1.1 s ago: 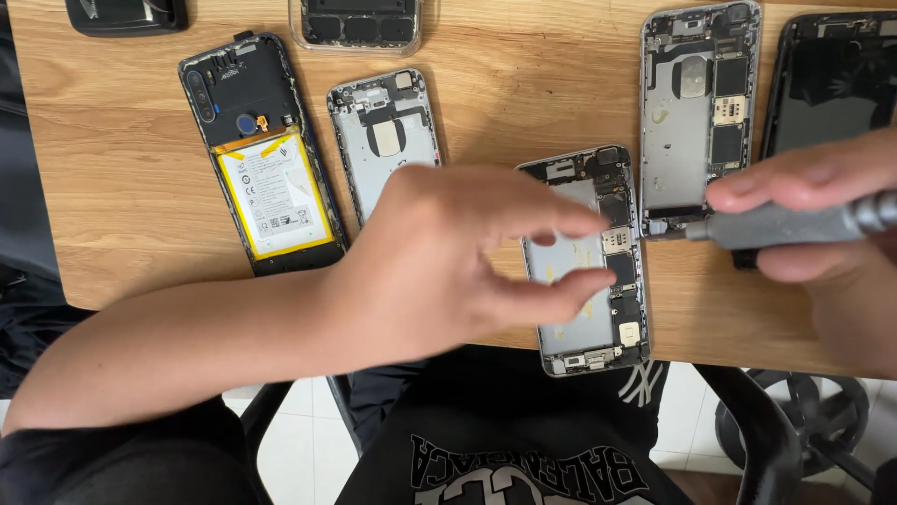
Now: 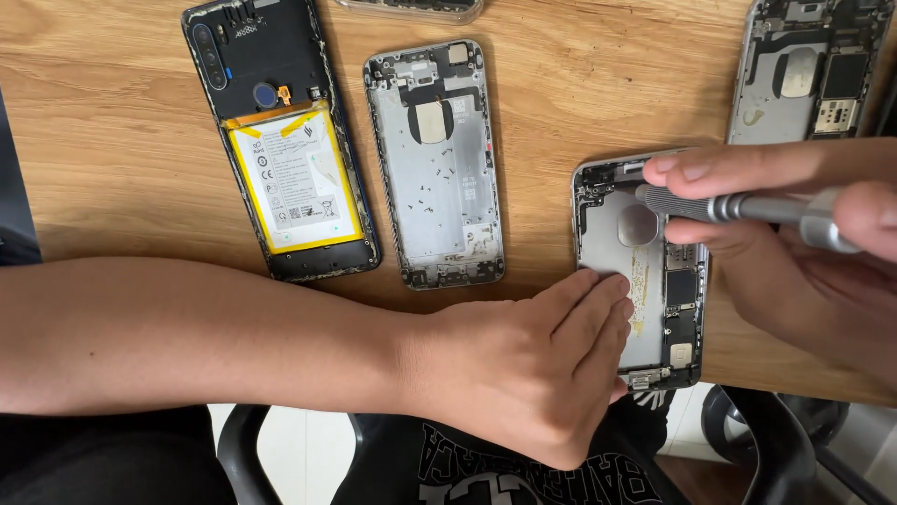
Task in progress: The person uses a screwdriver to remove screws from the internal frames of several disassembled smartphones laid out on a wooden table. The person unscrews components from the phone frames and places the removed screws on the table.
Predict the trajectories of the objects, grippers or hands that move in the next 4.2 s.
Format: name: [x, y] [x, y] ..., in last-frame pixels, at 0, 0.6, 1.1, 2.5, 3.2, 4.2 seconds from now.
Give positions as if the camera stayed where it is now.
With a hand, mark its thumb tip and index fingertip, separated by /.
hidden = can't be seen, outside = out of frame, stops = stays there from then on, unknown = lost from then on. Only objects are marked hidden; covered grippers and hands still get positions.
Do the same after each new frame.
silver precision screwdriver: hidden [720, 219] [703, 235] [708, 209] [706, 212] [507, 184]
left hand: [639, 380]/[617, 332] [638, 384]/[613, 340] [609, 372]/[625, 333] [612, 376]/[627, 330] [609, 369]/[614, 333] [591, 359]/[603, 336]

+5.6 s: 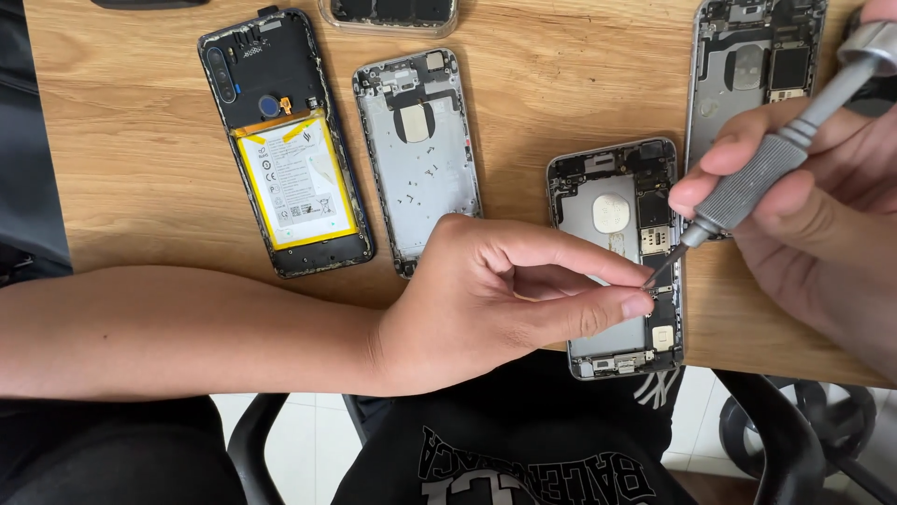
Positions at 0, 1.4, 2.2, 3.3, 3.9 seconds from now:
silver precision screwdriver: [778, 157] [825, 273] [803, 216] [673, 181] [666, 188]
left hand: [629, 318]/[641, 278] [633, 319]/[647, 291] [619, 466]/[632, 412] [612, 400]/[612, 319] [615, 391]/[621, 315]
right hand: [771, 189]/[717, 155] [785, 324]/[746, 258] [765, 263]/[721, 206] [648, 174]/[623, 176] [718, 194]/[650, 194]

